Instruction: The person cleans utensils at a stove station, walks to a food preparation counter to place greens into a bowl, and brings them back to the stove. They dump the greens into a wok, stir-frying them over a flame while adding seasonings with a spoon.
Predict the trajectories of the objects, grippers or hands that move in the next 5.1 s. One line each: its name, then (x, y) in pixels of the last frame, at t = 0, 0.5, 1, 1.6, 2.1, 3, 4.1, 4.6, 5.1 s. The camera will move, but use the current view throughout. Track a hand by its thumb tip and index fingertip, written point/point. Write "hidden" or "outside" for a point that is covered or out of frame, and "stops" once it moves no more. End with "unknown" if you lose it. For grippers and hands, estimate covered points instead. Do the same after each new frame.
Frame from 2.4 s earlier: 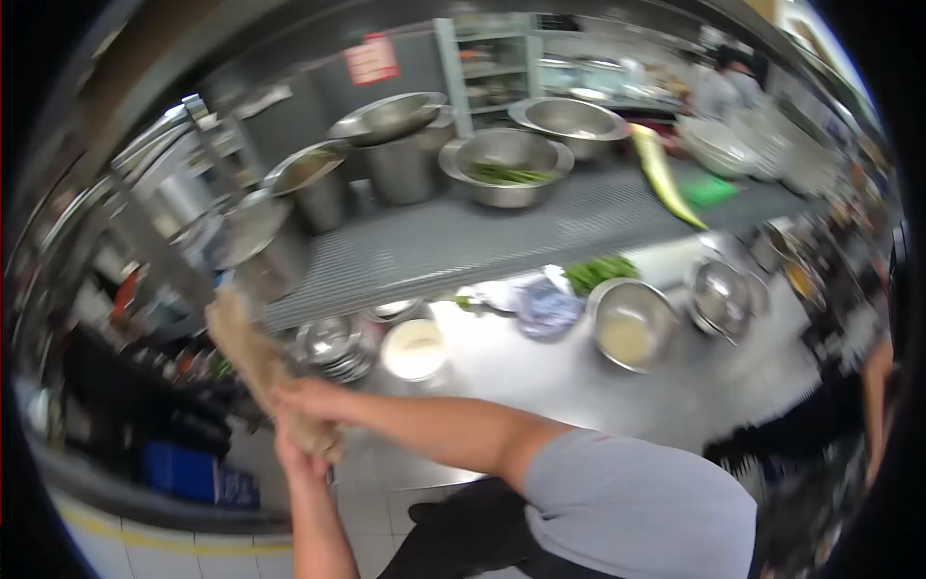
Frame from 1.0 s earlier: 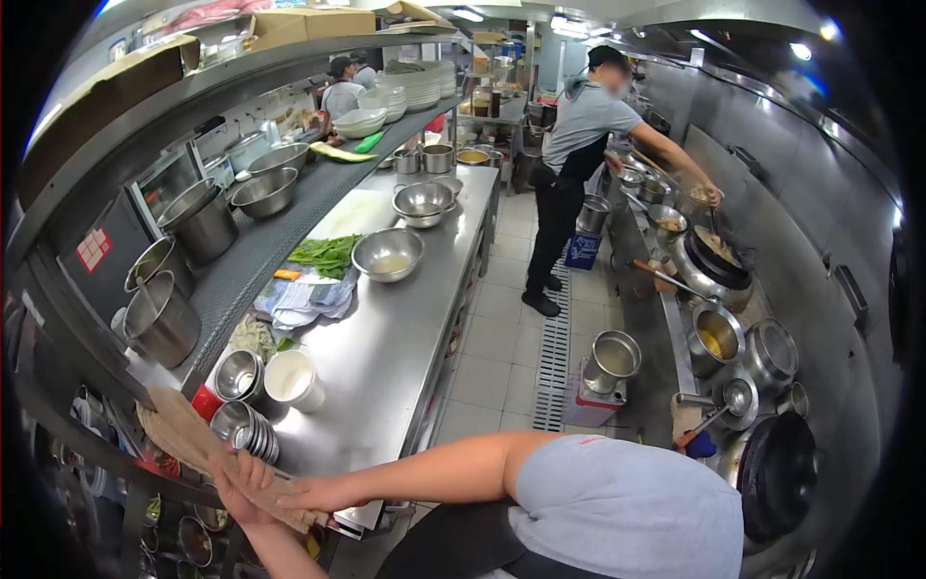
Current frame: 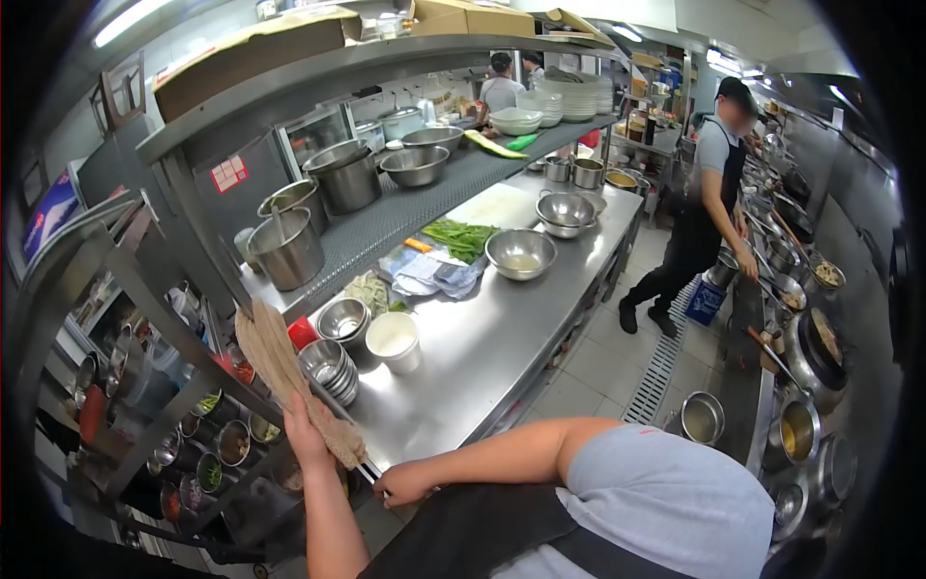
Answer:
beige towel: (289, 379) (289, 357) stops
left hand: (292, 393)/(304, 385) (459, 430)/(460, 424) (312, 520)/(312, 517) (443, 437)/(440, 435) (413, 437)/(404, 433) (426, 444)/(402, 425) stops
right hand: (388, 507)/(385, 498) (469, 434)/(469, 431) (520, 383)/(522, 388) (499, 429)/(480, 415) (515, 418)/(507, 422) (503, 334)/(502, 315) unknown

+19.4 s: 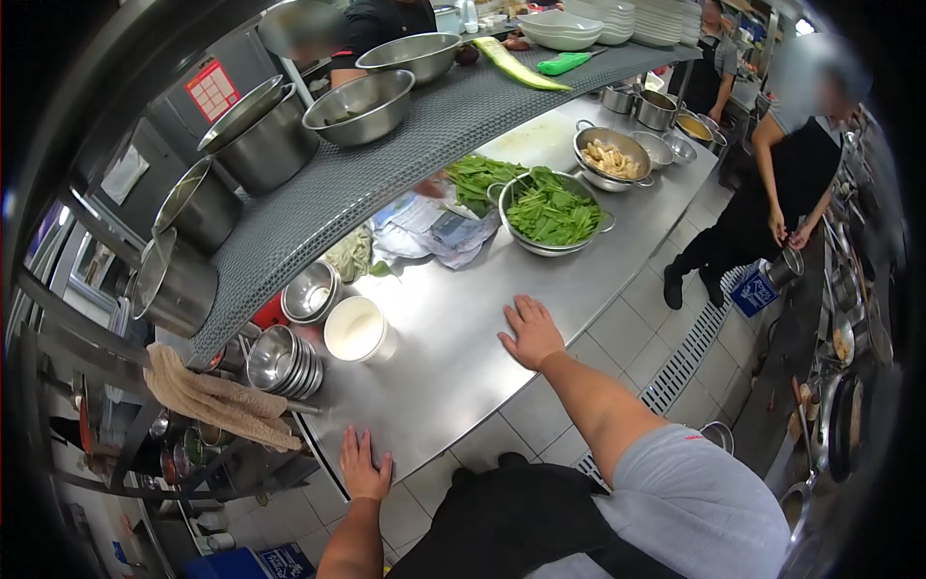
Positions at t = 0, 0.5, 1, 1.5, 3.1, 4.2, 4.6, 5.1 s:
steel colander of leafy greens: (551, 211) (551, 211) (551, 211) (540, 228) (433, 355) stops
handful of ginger slices: hidden hidden hidden hidden (217, 424) (224, 417) (203, 417) (276, 409)
left hand: (386, 456)/(366, 431) (386, 456)/(367, 430) (466, 348)/(466, 343) (507, 251)/(496, 254) (209, 417)/(211, 414) (218, 405)/(219, 407) (191, 404)/(201, 409) (335, 467)/(335, 473)
right hand: (502, 334)/(509, 306) (504, 333)/(510, 306) (572, 455)/(580, 440) (583, 519)/(593, 516) (504, 501)/(515, 492) (509, 531)/(524, 522) (512, 533)/(526, 523) (506, 544)/(520, 540)

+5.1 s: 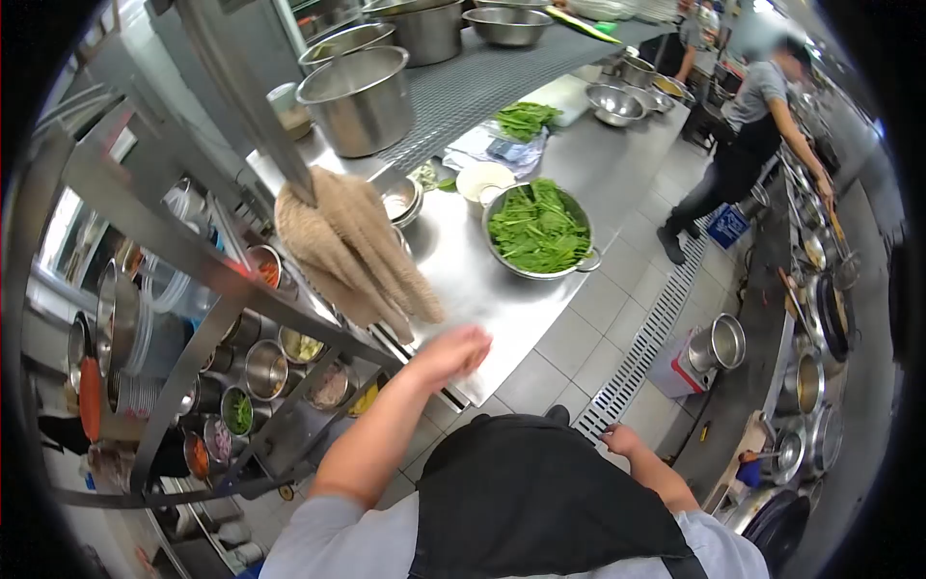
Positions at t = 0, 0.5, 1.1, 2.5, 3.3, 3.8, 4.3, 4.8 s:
beige towel: (352, 249) (352, 249) (333, 252) hidden (380, 260) (380, 260) hidden hidden
steel colander of leafy greens: (538, 230) (538, 230) (538, 230) (538, 230) (538, 230) (554, 190) (584, 141) (583, 134)
steel mixing bowl: hidden hidden hidden (551, 255) (551, 255) (596, 206) (659, 159) (659, 159)
handful of ginger slices: (373, 314) (544, 243) (544, 243) (544, 243) (544, 243) (559, 198) (589, 146) (587, 138)
steel ladle with wooden handle: (767, 459) (767, 459) (767, 459) (767, 459) (773, 458) (783, 488) (810, 410) (812, 397)
left hand: (486, 334)/(482, 346) (440, 301)/(397, 262) (321, 295)/(298, 257) (379, 219)/(374, 202) (510, 305)/(501, 305) (521, 202)/(513, 207) (550, 141)/(547, 145) (556, 126)/(551, 129)
right hand: (598, 436)/(605, 433) (597, 443)/(602, 443) (345, 317)/(350, 316) (640, 523)/(657, 524) (764, 465)/(758, 458) (775, 483)/(774, 483) (803, 425)/(800, 429) (812, 404)/(810, 405)

